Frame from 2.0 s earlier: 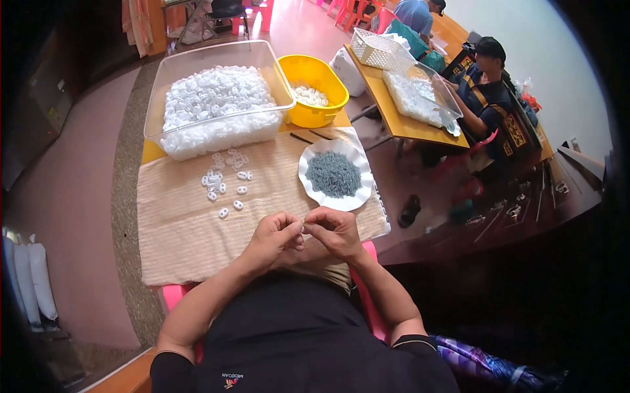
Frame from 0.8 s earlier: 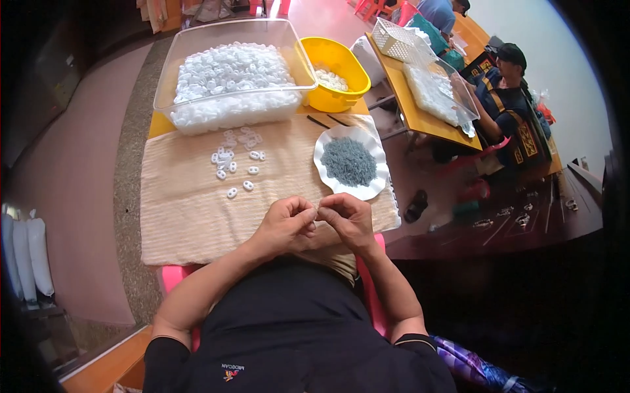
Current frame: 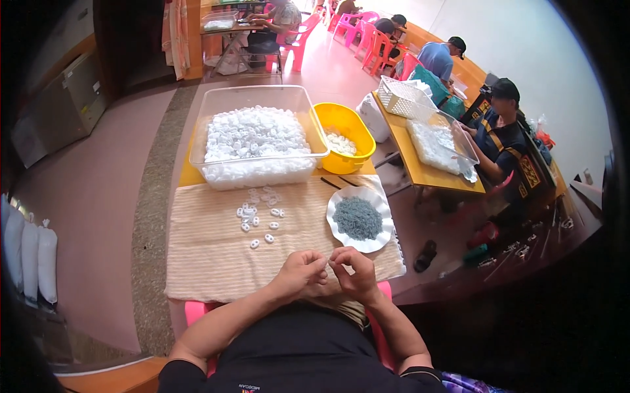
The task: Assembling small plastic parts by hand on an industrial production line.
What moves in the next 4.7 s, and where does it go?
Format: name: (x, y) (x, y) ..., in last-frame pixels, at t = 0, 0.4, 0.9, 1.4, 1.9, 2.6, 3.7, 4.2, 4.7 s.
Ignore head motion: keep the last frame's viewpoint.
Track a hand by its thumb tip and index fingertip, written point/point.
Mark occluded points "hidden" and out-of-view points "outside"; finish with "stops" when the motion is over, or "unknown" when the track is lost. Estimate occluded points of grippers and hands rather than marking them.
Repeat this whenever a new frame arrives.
right hand: (334, 263)/(338, 262) (334, 264)/(336, 263) (331, 262)/(329, 256) (337, 264)/(338, 260) (359, 239)/(359, 234) (331, 261)/(329, 259) stops

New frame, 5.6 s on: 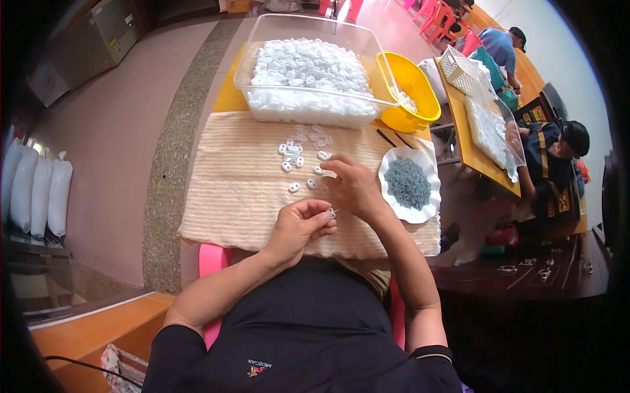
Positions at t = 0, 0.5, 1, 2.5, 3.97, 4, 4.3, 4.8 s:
small white plastic part: (332, 213) (331, 212) (333, 207) (339, 211) (341, 212) (341, 212) (342, 212) (344, 217)
white two-hole plastic shell: (319, 170) (342, 175) (352, 196) (349, 207) (346, 210) (346, 210) (346, 211) (347, 216)
right hand: (330, 178)/(327, 168) (344, 179)/(339, 170) (354, 200)/(351, 192) (351, 215)/(347, 201) (349, 217)/(345, 203) (349, 217)/(345, 203) (348, 218)/(344, 204) (349, 222)/(343, 209)

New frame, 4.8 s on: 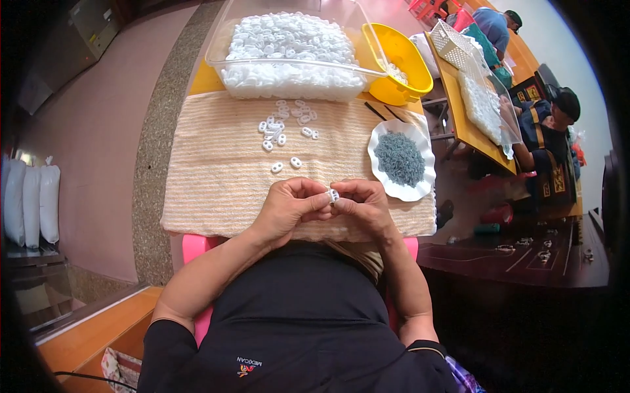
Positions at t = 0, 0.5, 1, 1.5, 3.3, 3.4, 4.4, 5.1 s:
small white plastic part: (332, 196) (331, 197) (363, 159) hidden hidden hidden hidden hidden
white two-hole plastic shell: (335, 196) (332, 197) (363, 159) hidden hidden hidden hidden hidden
small white plastic part: (315, 135) (315, 135) (315, 135) (315, 135) hidden hidden (326, 201) (325, 203)
right hand: (337, 202)/(331, 188) (334, 205)/(327, 193) (364, 163)/(362, 152) (353, 129)/(353, 121) (326, 199)/(329, 189) (326, 200)/(328, 190) (384, 198)/(393, 184) (387, 200)/(394, 188)

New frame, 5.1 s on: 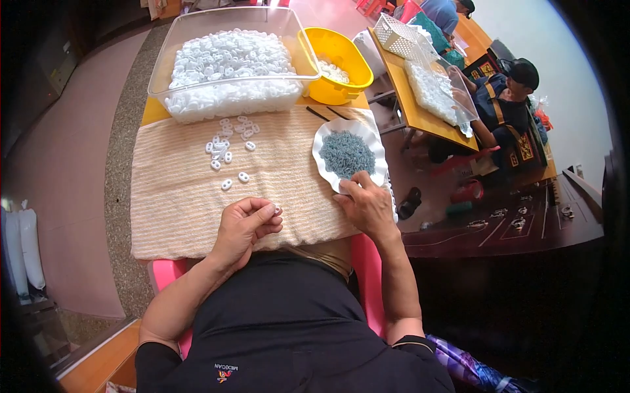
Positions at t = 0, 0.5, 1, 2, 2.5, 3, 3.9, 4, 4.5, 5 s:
right hand: (341, 199)/(346, 186) (342, 197)/(343, 189) (346, 200)/(346, 190) (341, 210)/(339, 207) (303, 210)/(301, 207) (293, 208)/(292, 208) (288, 208)/(288, 211) (288, 208)/(288, 211) (287, 209)/(287, 211) (292, 212)/(288, 210)

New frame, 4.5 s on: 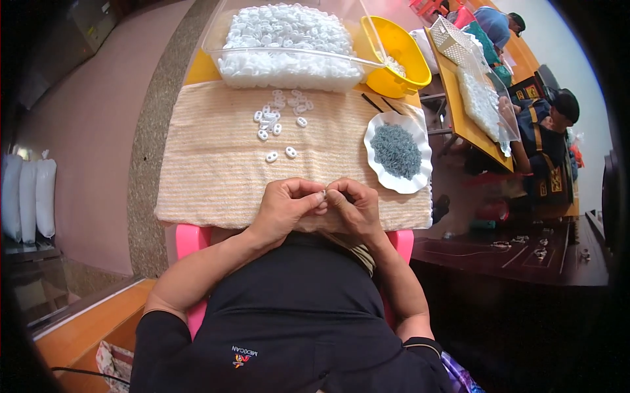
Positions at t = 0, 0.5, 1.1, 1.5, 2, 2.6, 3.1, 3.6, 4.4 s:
small white plastic part: (324, 195) (326, 196) (326, 198) (326, 198) (330, 198) (326, 193) (323, 189) (319, 187) (316, 184)
white two-hole plastic shell: (291, 152) (291, 152) (291, 152) (291, 152) (290, 151) hidden hidden (327, 162) (337, 164)
left hand: (320, 196)/(324, 190) (321, 196)/(326, 190) (322, 199)/(326, 193) (322, 198)/(327, 193) (323, 200)/(327, 191) (320, 196)/(323, 189) (317, 192)/(320, 184) (314, 188)/(316, 182) (312, 184)/(314, 181)
right hand: (330, 193)/(329, 195) (334, 196)/(330, 194) (331, 197)/(329, 197) (335, 197)/(332, 197) (300, 157)/(299, 149) (326, 160)/(322, 150) (335, 161)/(329, 153) (335, 168)/(327, 152) (339, 165)/(334, 163)

